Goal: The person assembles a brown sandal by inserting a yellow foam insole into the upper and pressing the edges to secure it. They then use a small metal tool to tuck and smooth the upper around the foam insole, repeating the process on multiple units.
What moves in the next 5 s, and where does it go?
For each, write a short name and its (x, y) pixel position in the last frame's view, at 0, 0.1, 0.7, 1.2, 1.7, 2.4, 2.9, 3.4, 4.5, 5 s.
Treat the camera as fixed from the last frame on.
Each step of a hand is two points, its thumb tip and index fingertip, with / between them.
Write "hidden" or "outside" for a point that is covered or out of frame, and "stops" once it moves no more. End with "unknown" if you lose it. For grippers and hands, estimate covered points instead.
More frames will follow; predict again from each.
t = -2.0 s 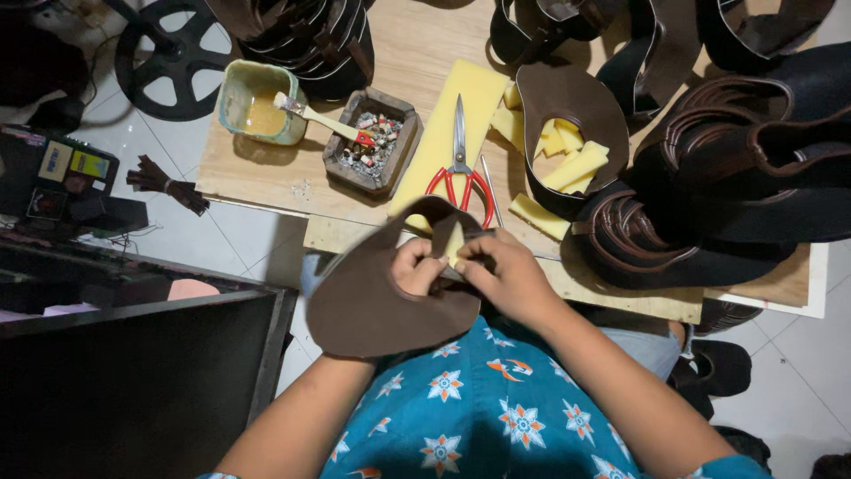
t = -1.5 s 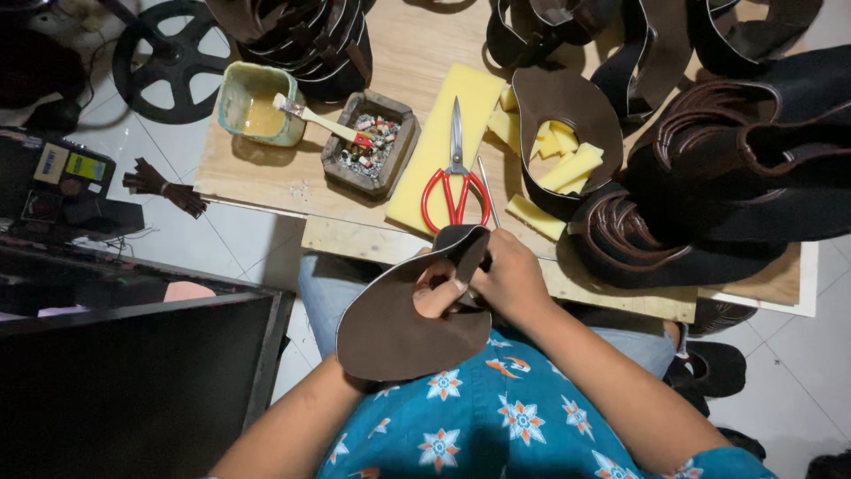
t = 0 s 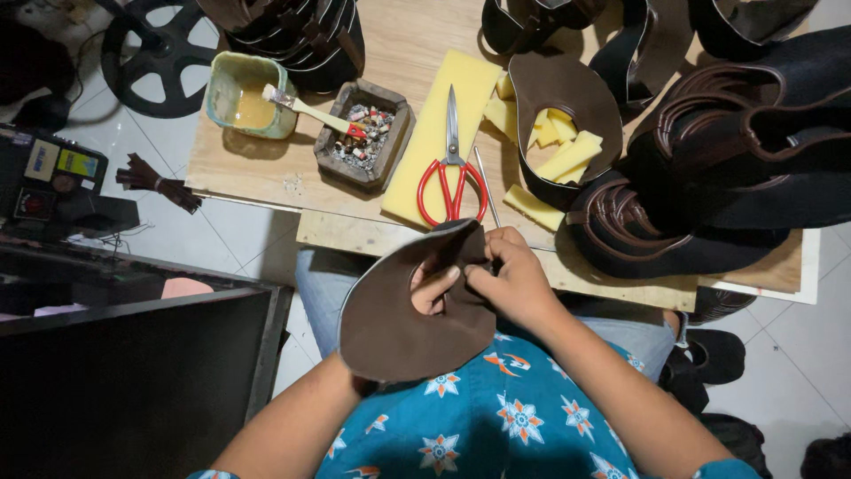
brown leather shoe upper: (410, 317) (409, 327) (376, 288) (309, 304) (320, 327) (335, 326) (335, 330) (334, 326) (332, 326) (325, 333)
thin metal tool: (485, 186) (485, 186) (485, 186) (487, 196) (497, 229) (544, 306) (503, 323) (510, 320) (514, 305) (509, 304)
yellow foam padding strip: hidden hidden hidden (425, 275) (432, 292) (435, 304) (439, 306) (439, 308) (441, 314) (443, 322)
left hand: (464, 263)/(483, 238) (466, 297)/(472, 267) (447, 268)/(457, 250) (432, 281)/(438, 263) (430, 285)/(446, 266) (441, 311)/(451, 294) (444, 309)/(455, 297) (444, 316)/(456, 298) (447, 315)/(463, 302) (443, 314)/(458, 305)
right hand: (469, 272)/(478, 263) (470, 276)/(476, 263) (476, 250)/(480, 241) (492, 231)/(504, 218) (507, 262)/(522, 245) (506, 310)/(498, 295) (476, 319)/(469, 299) (475, 314)/(476, 296) (484, 306)/(484, 293) (476, 304)/(474, 291)

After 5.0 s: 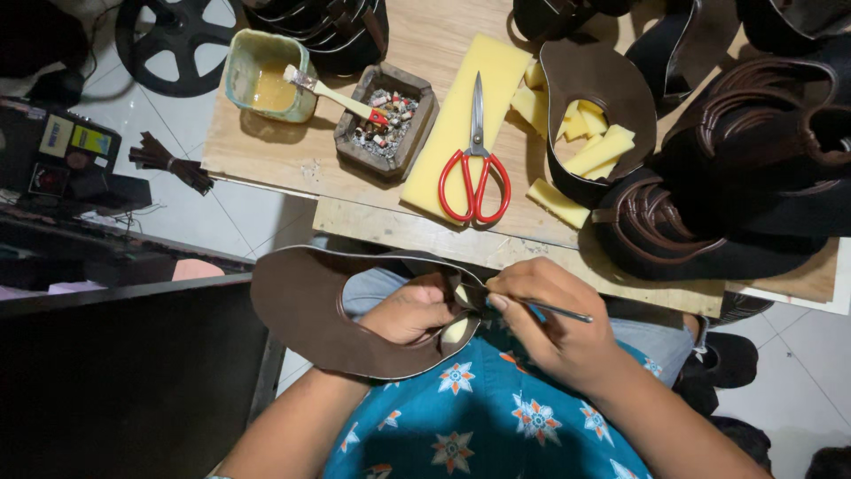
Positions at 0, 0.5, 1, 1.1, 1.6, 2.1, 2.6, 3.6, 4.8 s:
brown leather shoe upper: (339, 322) (343, 319) (357, 286) (373, 289) (387, 275) (388, 306) (343, 336) (342, 339) (422, 346)
thin metal tool: (535, 303) (537, 313) (538, 239) (507, 242) (508, 248) (516, 248) (547, 302) (524, 334) (503, 243)
yellow foam padding strip: (457, 315) (457, 314) hidden hidden hidden hidden (454, 283) (442, 277) hidden
left hand: (458, 308)/(473, 299) (463, 310)/(479, 298) (474, 293)/(489, 278) (480, 296)/(499, 280) (481, 299)/(496, 286) (474, 294)/(489, 286) (439, 266)/(448, 259) (436, 260)/(441, 252) (456, 240)/(462, 240)
right hand: (497, 300)/(496, 287) (496, 305)/(495, 292) (514, 267)/(520, 240) (485, 290)/(496, 265) (482, 282)/(479, 281) (489, 256)/(491, 247) (535, 304)/(529, 300) (500, 338)/(505, 326) (478, 265)/(505, 273)

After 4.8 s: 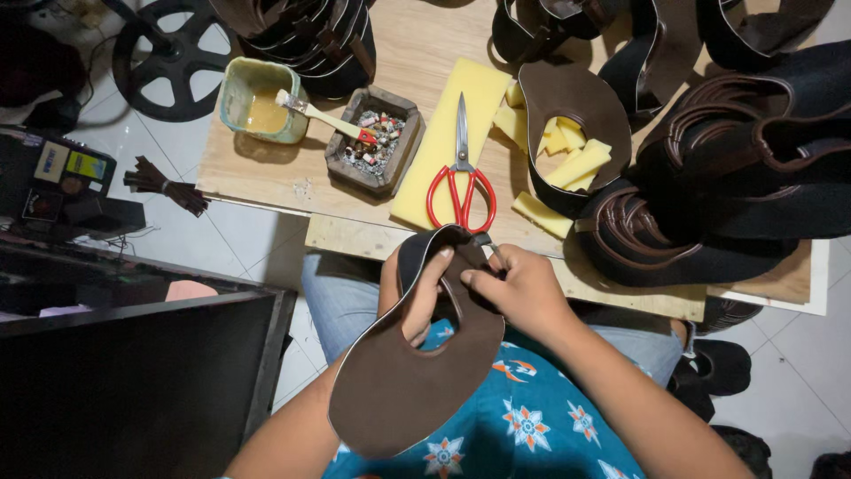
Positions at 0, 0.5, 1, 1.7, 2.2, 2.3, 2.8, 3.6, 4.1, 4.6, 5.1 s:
brown leather shoe upper: (415, 359) (418, 363) (393, 291) (405, 288) (460, 229) (495, 248) (482, 239) (420, 244) (416, 240) (417, 249) (445, 269)
thin metal tool: (492, 255) (506, 255) (510, 255) (516, 250) hidden hidden hidden (539, 241) (549, 231) (527, 232) (539, 220)
left hand: (446, 253)/(452, 253) (464, 258)/(465, 252) (456, 258)/(462, 250) (455, 260)/(463, 251) (464, 238)/(462, 243) (462, 233)/(455, 241) (469, 237)/(467, 254) (481, 263)/(477, 251) (504, 229)/(505, 234) (508, 234)/(516, 223) (496, 220)/(504, 193)
right hand: (468, 277)/(495, 285) (470, 277)/(471, 272) (494, 260)/(498, 254) (481, 258)/(492, 253) (478, 240)/(497, 242) (482, 243)/(494, 232) (485, 254)/(498, 246) (516, 248)/(530, 232) (513, 247)/(512, 238) (516, 239)/(526, 225) (529, 232)/(544, 198)

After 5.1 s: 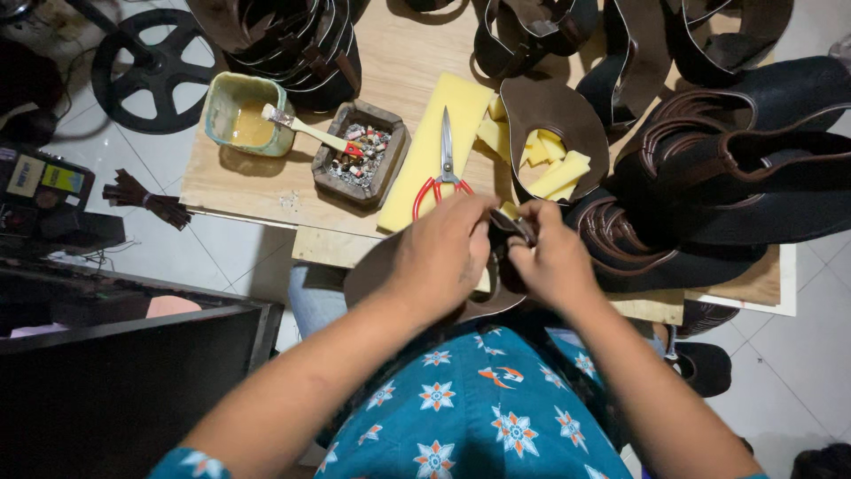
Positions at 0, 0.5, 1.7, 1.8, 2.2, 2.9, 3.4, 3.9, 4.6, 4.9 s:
brown leather shoe upper: (432, 279) (443, 297) (438, 181) (479, 119) (483, 126) (621, 312) (622, 345) (459, 340) (446, 351) (438, 354)
left hand: (482, 231)/(489, 204) (457, 246)/(457, 241) (462, 252)/(447, 238) (480, 281)/(457, 283) (466, 231)/(464, 262) (472, 289)/(459, 260) (477, 280)/(473, 255) (446, 216)/(474, 227) (443, 259)/(433, 237) (427, 250)/(415, 237)
right hand: (514, 241)/(528, 208) (507, 250)/(489, 232) (521, 213)/(525, 211) (527, 210)/(539, 200) (481, 262)/(505, 223) (498, 296)/(477, 263) (503, 283)/(505, 274) (481, 268)/(484, 233) (463, 273)/(476, 260) (469, 271)/(475, 253)

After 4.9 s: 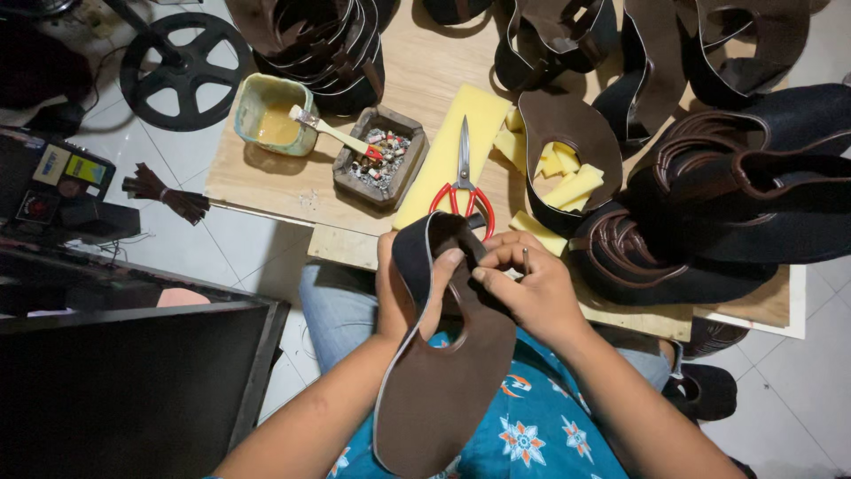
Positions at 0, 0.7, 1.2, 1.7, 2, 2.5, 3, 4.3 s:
brown leather shoe upper: (445, 357) (368, 342) (355, 344) (351, 335) (349, 337) (352, 337) (352, 338) (406, 356)
thin metal tool: hidden (538, 285) (533, 322) (524, 328) (505, 326) (504, 326) (518, 320) hidden
left hand: (440, 253)/(429, 241) (438, 262)/(447, 258) (432, 274)/(446, 228) (430, 274)/(451, 239) (430, 274)/(449, 242) (429, 270)/(444, 254) (433, 264)/(448, 254) (451, 258)/(474, 260)
right hand: (480, 276)/(486, 259) (541, 261)/(513, 259) (519, 336)/(522, 318) (508, 336)/(512, 324) (491, 344)/(494, 327) (495, 342)/(496, 327) (506, 327)/(505, 320) (471, 278)/(497, 282)

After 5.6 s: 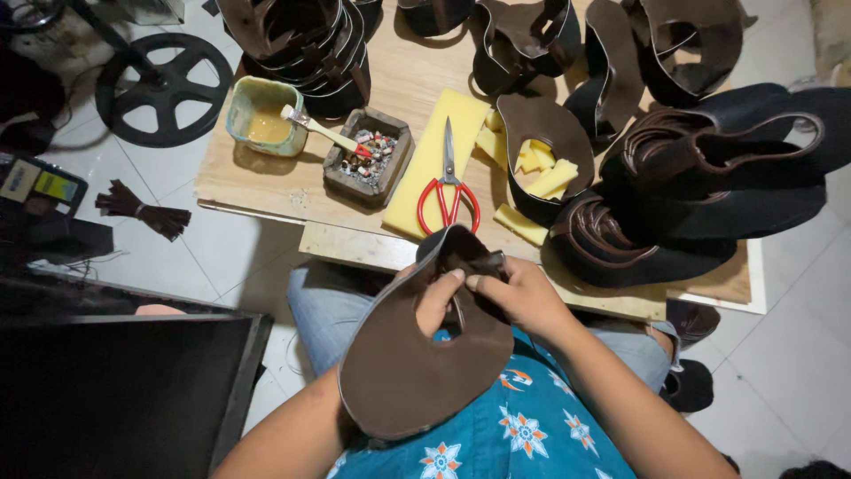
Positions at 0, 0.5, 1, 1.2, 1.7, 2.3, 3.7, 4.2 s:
brown leather shoe upper: (423, 346) (452, 359) (438, 352) (467, 358) (433, 346) (435, 344) (434, 357) (401, 340)
left hand: (482, 335)/(464, 269) (432, 271)/(444, 267) (449, 272)/(446, 274) (455, 276)/(458, 266) (455, 278)/(472, 267) (469, 296)/(477, 279) (458, 271)/(458, 260) (451, 276)/(456, 260)
right hand: (473, 284)/(473, 284) (470, 277)/(486, 267) (486, 261)/(486, 257) (480, 265)/(490, 253) (468, 289)/(494, 248) (475, 293)/(479, 268) (471, 291)/(480, 283) (575, 266)/(550, 269)

